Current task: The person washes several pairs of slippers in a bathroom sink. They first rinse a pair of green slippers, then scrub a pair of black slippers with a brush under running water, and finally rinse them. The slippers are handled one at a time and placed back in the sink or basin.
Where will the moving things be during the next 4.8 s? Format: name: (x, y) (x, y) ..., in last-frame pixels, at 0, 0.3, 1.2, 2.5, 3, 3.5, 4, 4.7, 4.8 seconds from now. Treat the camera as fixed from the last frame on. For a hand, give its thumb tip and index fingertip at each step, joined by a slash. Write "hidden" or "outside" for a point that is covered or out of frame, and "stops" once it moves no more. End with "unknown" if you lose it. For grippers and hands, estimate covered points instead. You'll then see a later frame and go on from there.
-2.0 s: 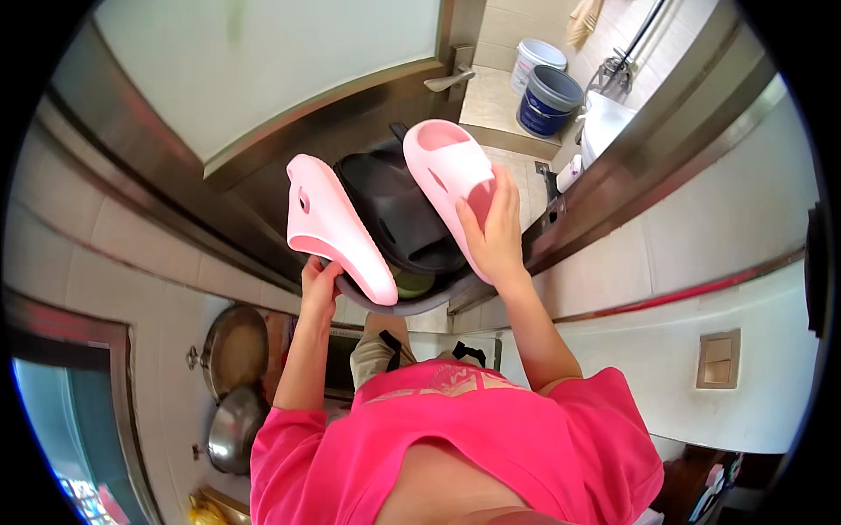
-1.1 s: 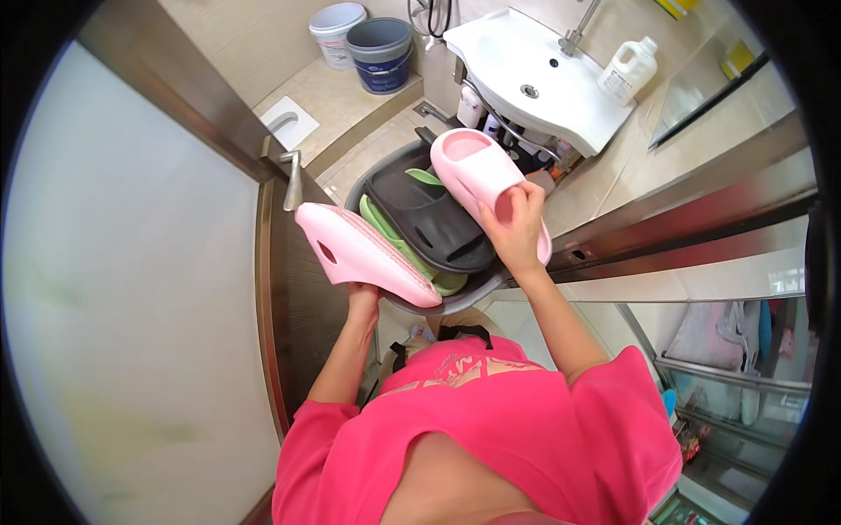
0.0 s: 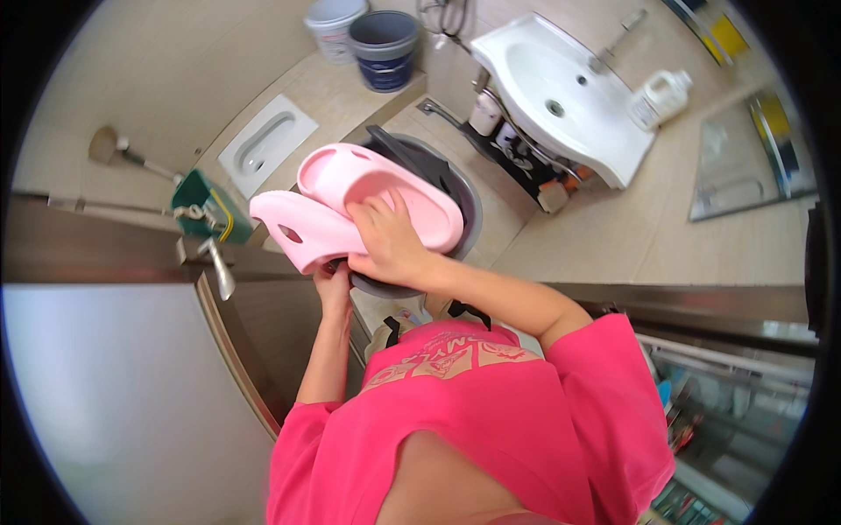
purple basin with gray rim: (407, 218) (440, 180) (466, 133) (466, 131) (467, 132) (474, 130) (460, 114) (428, 114) (429, 112)
pink slipper: (381, 194) (463, 97) (579, 197) hidden (580, 189) stops
pink slipper: (309, 230) (368, 110) (553, 193) (550, 184) stops
black slipper: (414, 164) (427, 153) (473, 116) (572, 155) (562, 164) (567, 156) stops
black slipper: (410, 152) (432, 142) (504, 111) (597, 139) (584, 180) (611, 187) stops
green slipper with charms: (415, 217) (422, 195) (436, 140) (441, 124) (442, 127) (449, 122) (544, 67) (522, 103) (525, 104)
green slipper with charms: hidden hidden (495, 166) (489, 125) (488, 124) (493, 117) (586, 113) (557, 117) (560, 121)
light green cloth: hidden hidden hidden hidden hidden hidden (467, 108) (431, 108) (432, 107)
left hand: (348, 255)/(339, 245) (376, 189)/(375, 177) (397, 138)/(398, 129) (395, 124)/(400, 112) (396, 127)/(400, 117) (400, 123)/(404, 113) (391, 117)/(392, 109) (365, 139)/(363, 130) (371, 137)/(368, 128)
right hand: (355, 255)/(353, 207) (416, 139)/(433, 95) (579, 179)/(588, 172) (574, 154)/(594, 145) (575, 145)/(581, 127) (461, 143)/(480, 128) (559, 52)/(568, 52) (526, 106)/(537, 103) (532, 102)/(542, 89)

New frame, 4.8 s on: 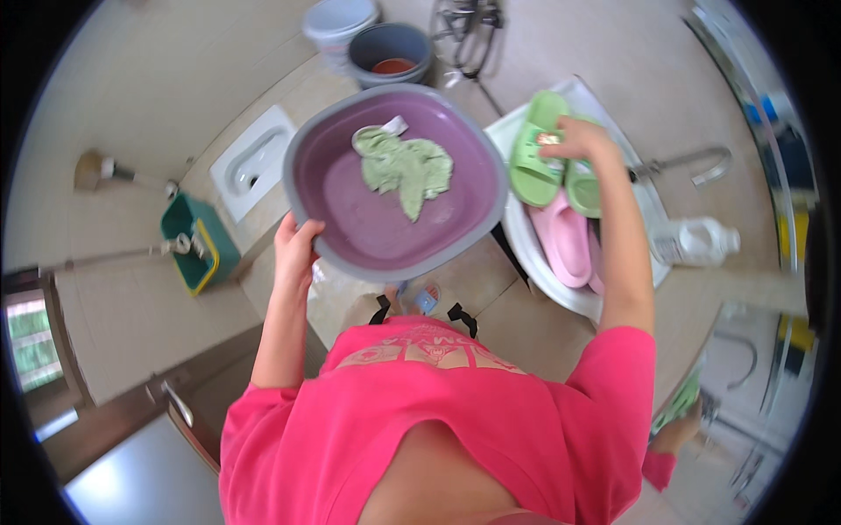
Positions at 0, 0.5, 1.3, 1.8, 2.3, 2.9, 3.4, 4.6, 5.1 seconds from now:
purple basin with gray rim: (396, 182) (392, 168) (376, 144) stops
green slipper with charms: (539, 148) (596, 157) stops
green slipper with charms: (583, 177) (657, 221) stops
light green cloth: (405, 165) (393, 164) (381, 140) stops
left hand: (319, 222)/(317, 205) (341, 207)/(338, 199) (344, 181)/(336, 175) (375, 197)/(369, 181) (475, 272)/(477, 254) (535, 252)/(539, 242) (560, 281)/(569, 268) (554, 295)/(553, 286) (528, 285)/(528, 272)
right hand: (548, 154)/(563, 130) (452, 177)/(462, 187) (406, 165)/(413, 164) (406, 172)/(411, 174) (501, 296)/(499, 299) (542, 249)/(549, 243) (582, 282)/(593, 282) (580, 298)/(583, 295) (560, 308)/(545, 301)

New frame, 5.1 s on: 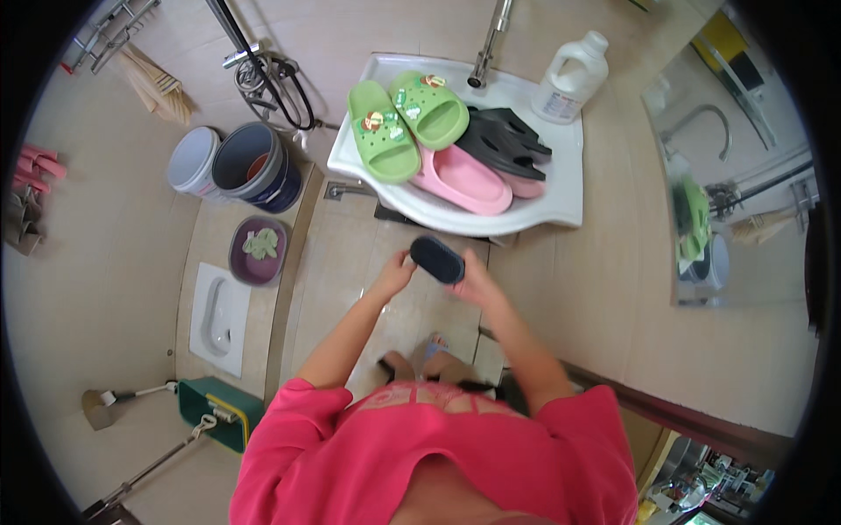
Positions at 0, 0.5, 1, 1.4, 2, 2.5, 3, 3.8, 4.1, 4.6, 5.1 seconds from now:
black slipper: (499, 148) (499, 148) (499, 148) (499, 148) (499, 148) (499, 148) (499, 148) (435, 142) (441, 134) stops
green slipper with charms: (382, 131) (383, 131) (376, 132) (376, 132) (387, 179) (345, 162) (344, 155) (312, 202) (289, 272) (281, 332) (285, 299)
green slipper with charms: (428, 109) (428, 109) (426, 112) (416, 125) (411, 130) (387, 127) (386, 123) (349, 159) (297, 233) (288, 304) (292, 273)
dark blue scrub brush: (438, 259) (530, 131) (558, 150) stops
left hand: (413, 261)/(409, 249) (399, 151)/(381, 100) (422, 124)/(406, 101) (430, 138)/(401, 120) (421, 177)/(385, 130) (355, 165)/(353, 150) (368, 129)/(351, 123) (345, 165)/(326, 175) (312, 240)/(296, 244) (299, 314)/(292, 312) (295, 278)/(295, 285)
right hand: (460, 250)/(441, 257) (566, 123)/(536, 115) (565, 166)/(570, 145) (480, 93)/(478, 77) (420, 125)/(423, 103) (383, 127)/(415, 110) (403, 135)/(422, 107) (420, 137)/(407, 111) (326, 243)/(309, 212) (308, 307)/(300, 294) (313, 275)/(304, 266)

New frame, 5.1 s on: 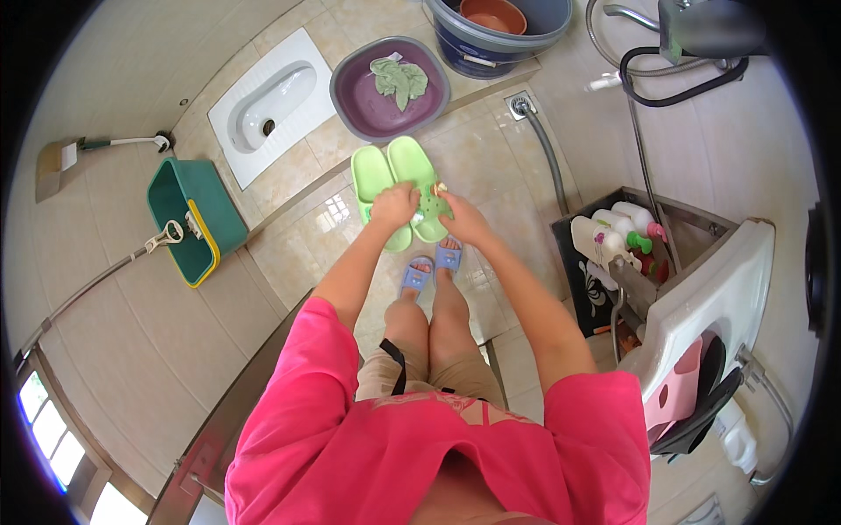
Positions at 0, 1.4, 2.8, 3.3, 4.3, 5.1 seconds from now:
green slipper with charms: (380, 197) (391, 112) stops
green slipper with charms: (420, 188) (421, 97) stops
metal faucet handle: (739, 363) (739, 363) (740, 338) (742, 366) stops
left hand: (417, 192)/(407, 195) (524, 131)/(540, 114) (674, 361)/(686, 343) (675, 392)/(681, 376) (712, 384)/(707, 386) (729, 274)/(743, 243)
right hand: (442, 218)/(440, 192) (561, 85)/(580, 71) (731, 327)/(734, 322) (726, 370)/(721, 356) (707, 379)/(712, 377) (730, 358)/(722, 334)

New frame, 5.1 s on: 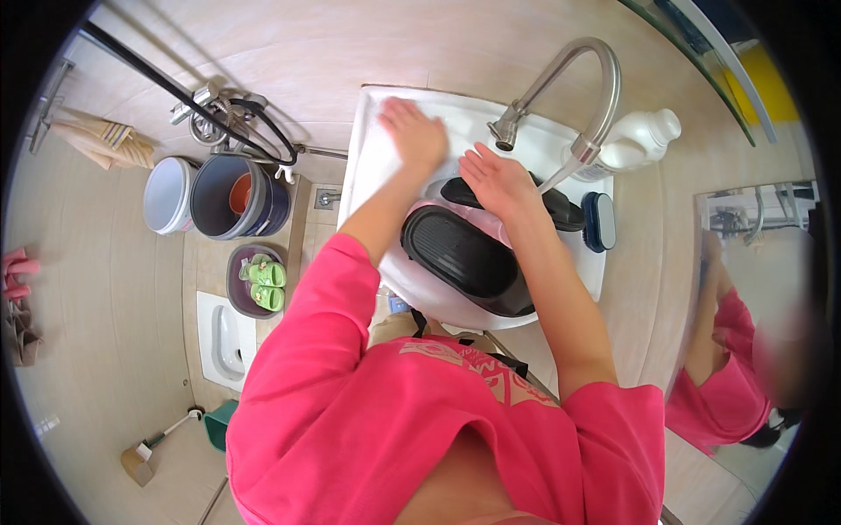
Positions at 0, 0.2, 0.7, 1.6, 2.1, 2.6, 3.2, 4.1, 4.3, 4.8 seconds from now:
left hand: (434, 120)/(405, 99) (488, 165)/(497, 140) (446, 138)/(462, 123) (355, 91)/(361, 78) (364, 97)/(356, 96) (497, 197)/(501, 184) (515, 216)/(504, 212) (477, 166)/(488, 144) (423, 118)/(397, 96) (485, 138)/(497, 114)
right hand: (486, 150)/(475, 149) (516, 172)/(502, 164) (511, 144)/(499, 133) (517, 178)/(516, 183) (469, 125)/(458, 124) (529, 190)/(516, 181) (545, 190)/(530, 184) (513, 175)/(498, 171) (515, 189)/(510, 190) (515, 161)/(504, 151)

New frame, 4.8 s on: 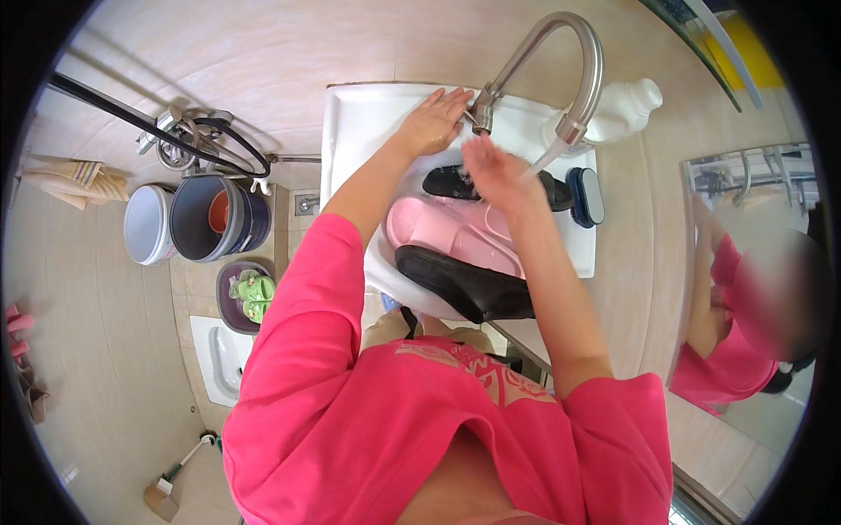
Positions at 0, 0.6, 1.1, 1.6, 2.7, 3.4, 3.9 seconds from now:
left hand: (459, 125)/(468, 99) (349, 119)/(337, 95) (497, 203)/(495, 167) (495, 187)/(513, 157) (471, 111)/(471, 120) (468, 107)/(465, 111) (478, 122)/(467, 139)
right hand: (493, 146)/(480, 136) (501, 163)/(501, 177) (498, 187)/(489, 181) (546, 199)/(547, 178) (461, 171)/(468, 166) (464, 178)/(469, 162) (473, 179)/(473, 166)

